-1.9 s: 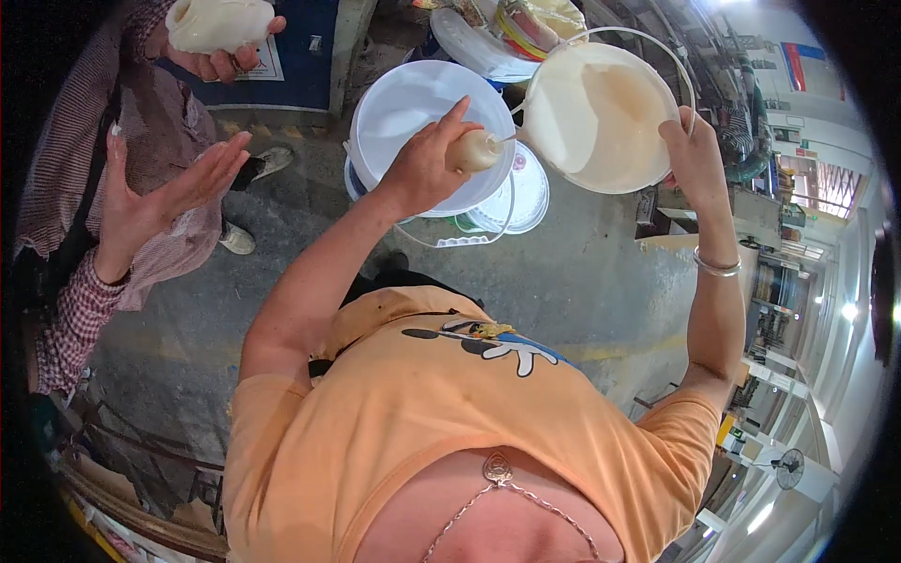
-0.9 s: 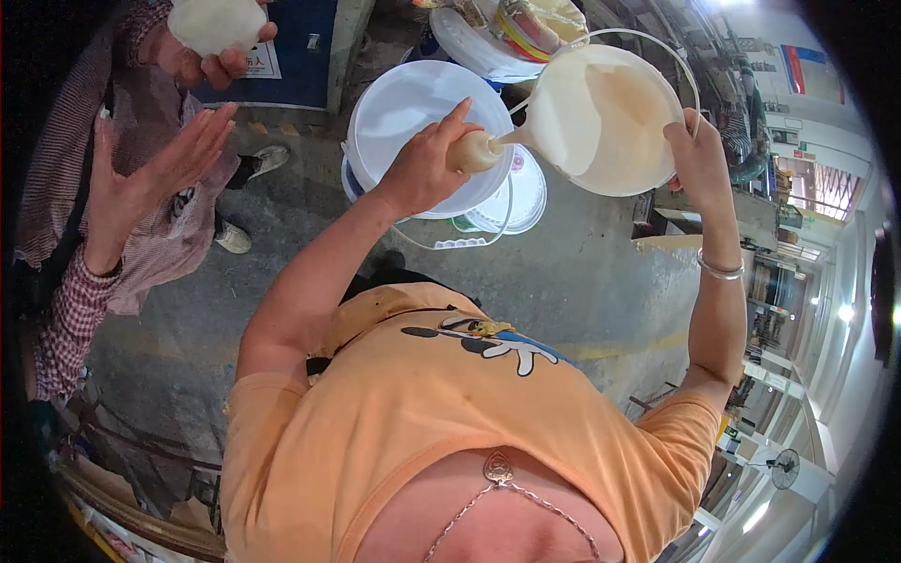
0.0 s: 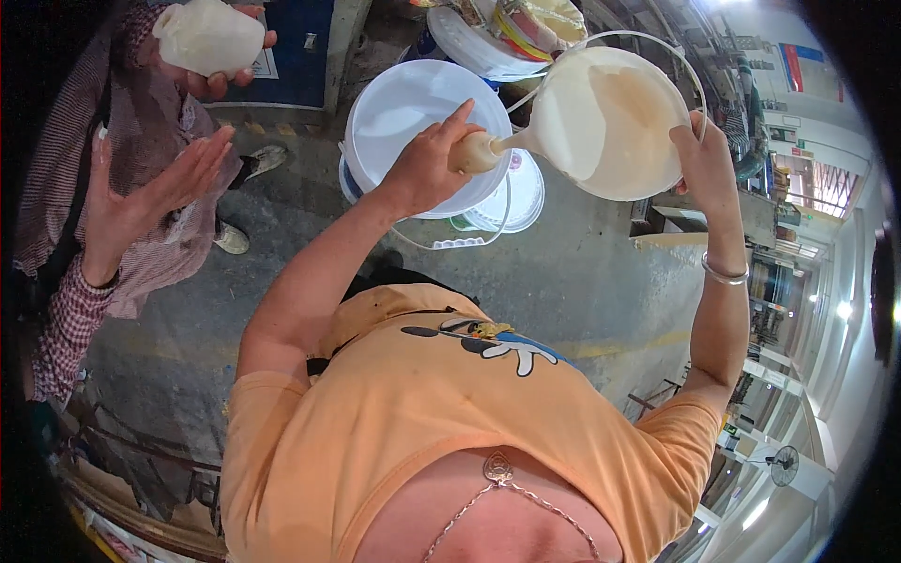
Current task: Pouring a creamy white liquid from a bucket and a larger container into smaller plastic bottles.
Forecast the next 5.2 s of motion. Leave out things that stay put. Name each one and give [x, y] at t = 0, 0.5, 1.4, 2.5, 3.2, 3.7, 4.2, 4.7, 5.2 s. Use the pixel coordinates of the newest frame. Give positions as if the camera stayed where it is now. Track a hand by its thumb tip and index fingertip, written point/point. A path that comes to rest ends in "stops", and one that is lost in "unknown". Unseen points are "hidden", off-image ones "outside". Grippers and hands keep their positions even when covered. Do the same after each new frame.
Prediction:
small white plastic bucket with handle: [612, 124] [614, 128] [617, 131] [619, 142] stops
right hand: [676, 127]/[670, 138] [679, 131]/[672, 143] [682, 135]/[677, 149] [686, 147]/[681, 162] [679, 143]/[675, 156] [681, 144]/[677, 158] [682, 144]/[679, 161] stops

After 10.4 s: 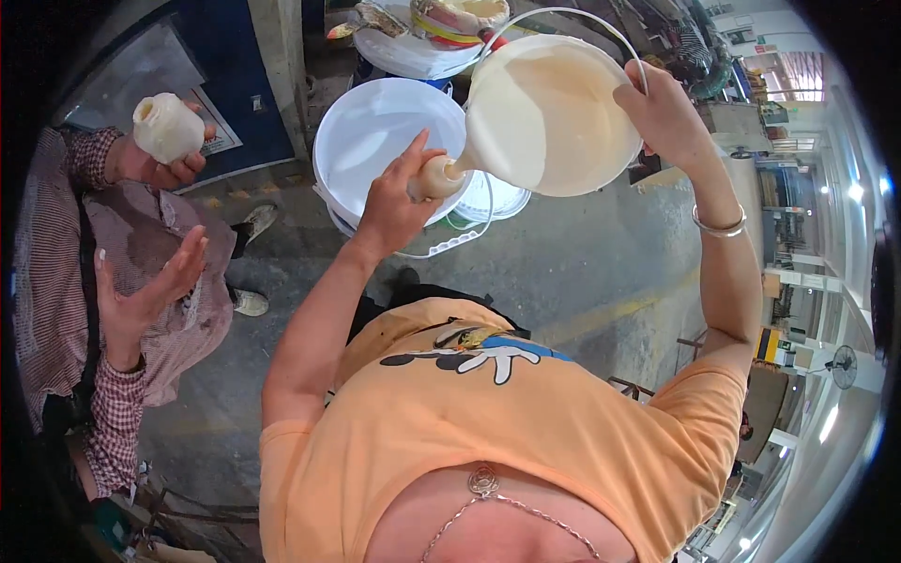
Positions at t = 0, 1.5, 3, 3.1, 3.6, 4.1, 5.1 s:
small white plastic bucket with handle: [555, 115] [540, 108] [550, 119] [551, 121] [541, 126] [546, 125] [542, 136]
right hand: [623, 86]/[635, 103] [604, 76]/[610, 89] [612, 87]/[619, 101] [612, 88]/[619, 102] [596, 94]/[611, 108] [606, 93]/[620, 105] [595, 120]/[599, 133]

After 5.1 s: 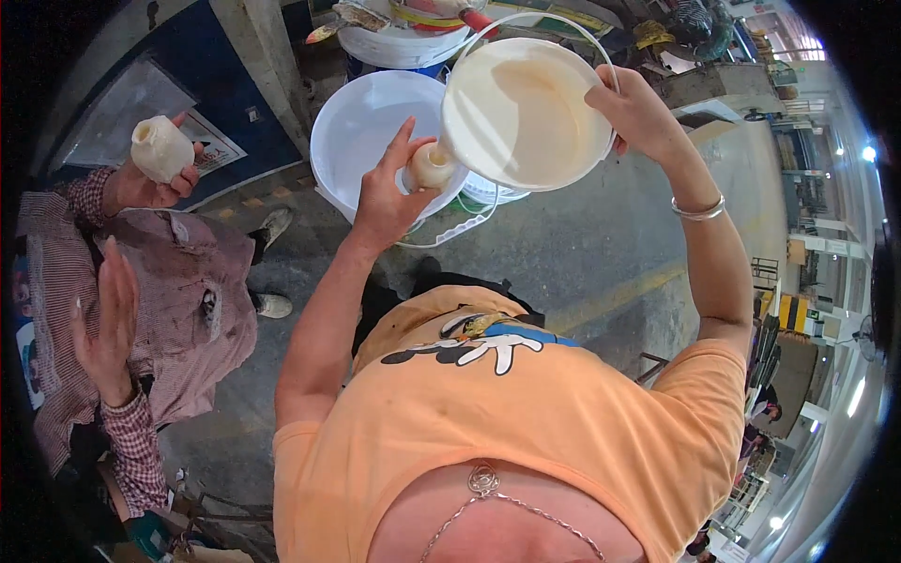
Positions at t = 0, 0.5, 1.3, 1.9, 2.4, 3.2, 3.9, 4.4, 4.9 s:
small white plastic bucket with handle: [529, 115] [532, 119] [551, 108] [552, 98] [547, 111] [554, 110] [529, 97] [545, 87] [550, 89]
small translucent plastic bottle: [429, 166] [429, 162] [438, 185] [424, 159] [434, 178] [446, 181] [430, 171] stops
left hand: [440, 188]/[412, 118] [439, 184]/[404, 115] [438, 207]/[418, 123] [431, 188]/[415, 99] [443, 196]/[430, 120] [453, 209]/[437, 124] [435, 198]/[422, 116] stops
right hand: [586, 91]/[593, 105] [592, 100]/[588, 111] [614, 88]/[610, 100] [618, 76]/[613, 87] [612, 81]/[627, 100] [624, 77]/[636, 91] [596, 57]/[605, 68] [616, 46]/[624, 58] [623, 48]/[625, 63]

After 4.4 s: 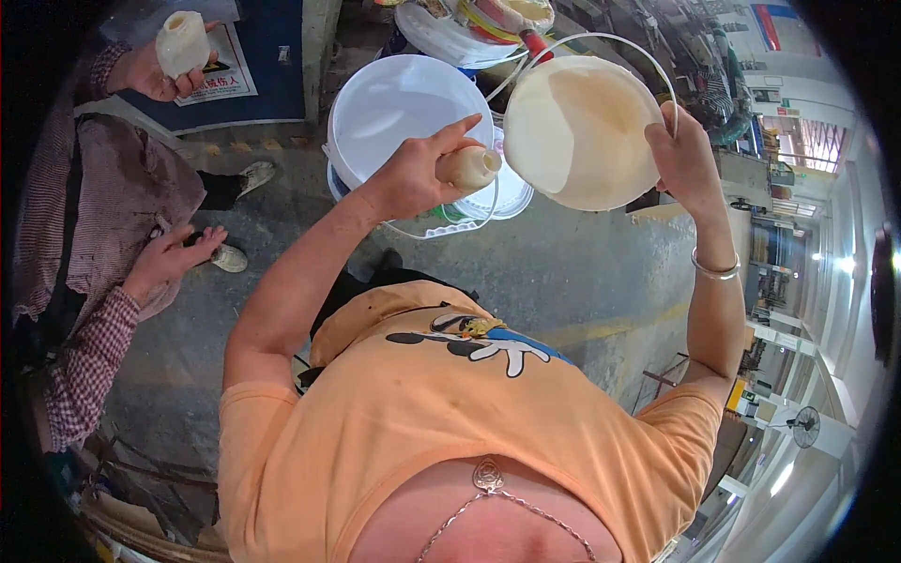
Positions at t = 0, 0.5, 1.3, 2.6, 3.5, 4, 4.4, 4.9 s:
small white plastic bucket with handle: [584, 134] [587, 137] [588, 145] [576, 146] [576, 155] [561, 162] [548, 162] [529, 164]
small translucent plastic bottle: [469, 167] [464, 172] [462, 177] [463, 175] [469, 181] [462, 178] [452, 173] [437, 168]
left hand: [469, 196]/[480, 116] [466, 196]/[474, 120] [464, 203]/[475, 126] [464, 200]/[475, 128] [473, 204]/[482, 134] [467, 197]/[474, 131] [452, 199]/[460, 127] [442, 193]/[438, 122]
right hand: [651, 123]/[652, 133] [656, 126]/[652, 136] [657, 136]/[658, 150] [640, 136]/[647, 151] [638, 146]/[643, 159] [618, 158]/[614, 169] [596, 164]/[590, 171] [574, 171]/[565, 172]

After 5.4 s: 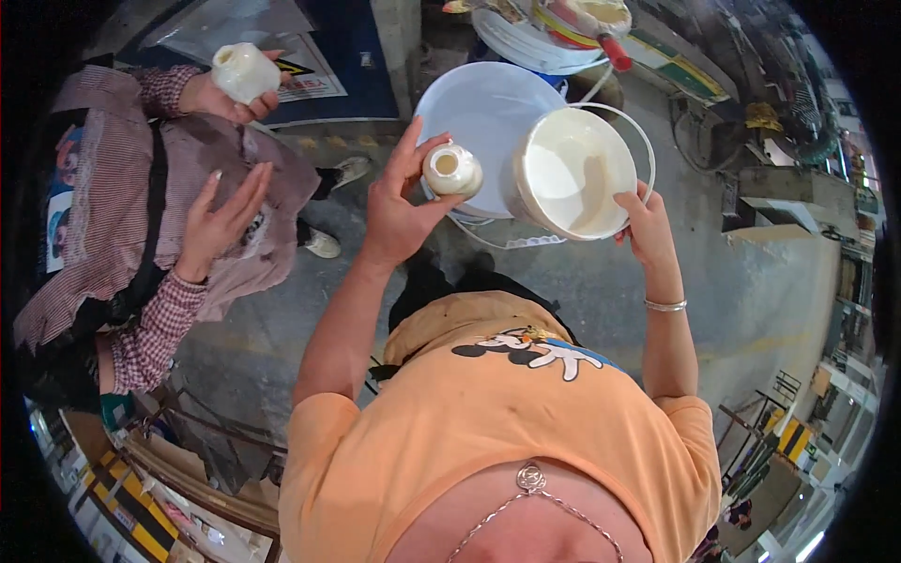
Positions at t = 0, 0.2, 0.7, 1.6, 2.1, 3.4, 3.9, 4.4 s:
small white plastic bucket with handle: [572, 173] [563, 173] [554, 165] [319, 198] [181, 392] [171, 468] [171, 468] hidden
small translucent plastic bottle: [452, 170] [441, 166] [434, 200] [361, 333] [334, 437] [249, 470] [223, 403] [429, 232]
left hand: [466, 194]/[422, 117] [454, 194]/[401, 114] [436, 220]/[385, 155] [379, 326]/[329, 363] [342, 430]/[330, 461] [250, 464]/[256, 490] [236, 408]/[200, 411] [430, 259]/[386, 187]
right hand: [619, 193]/[607, 188] [604, 193]/[594, 192] [596, 182]/[586, 184] [331, 141]/[329, 144] [159, 363]/[162, 356] [182, 459]/[190, 451] [248, 310]/[264, 310] [473, 194]/[420, 211]

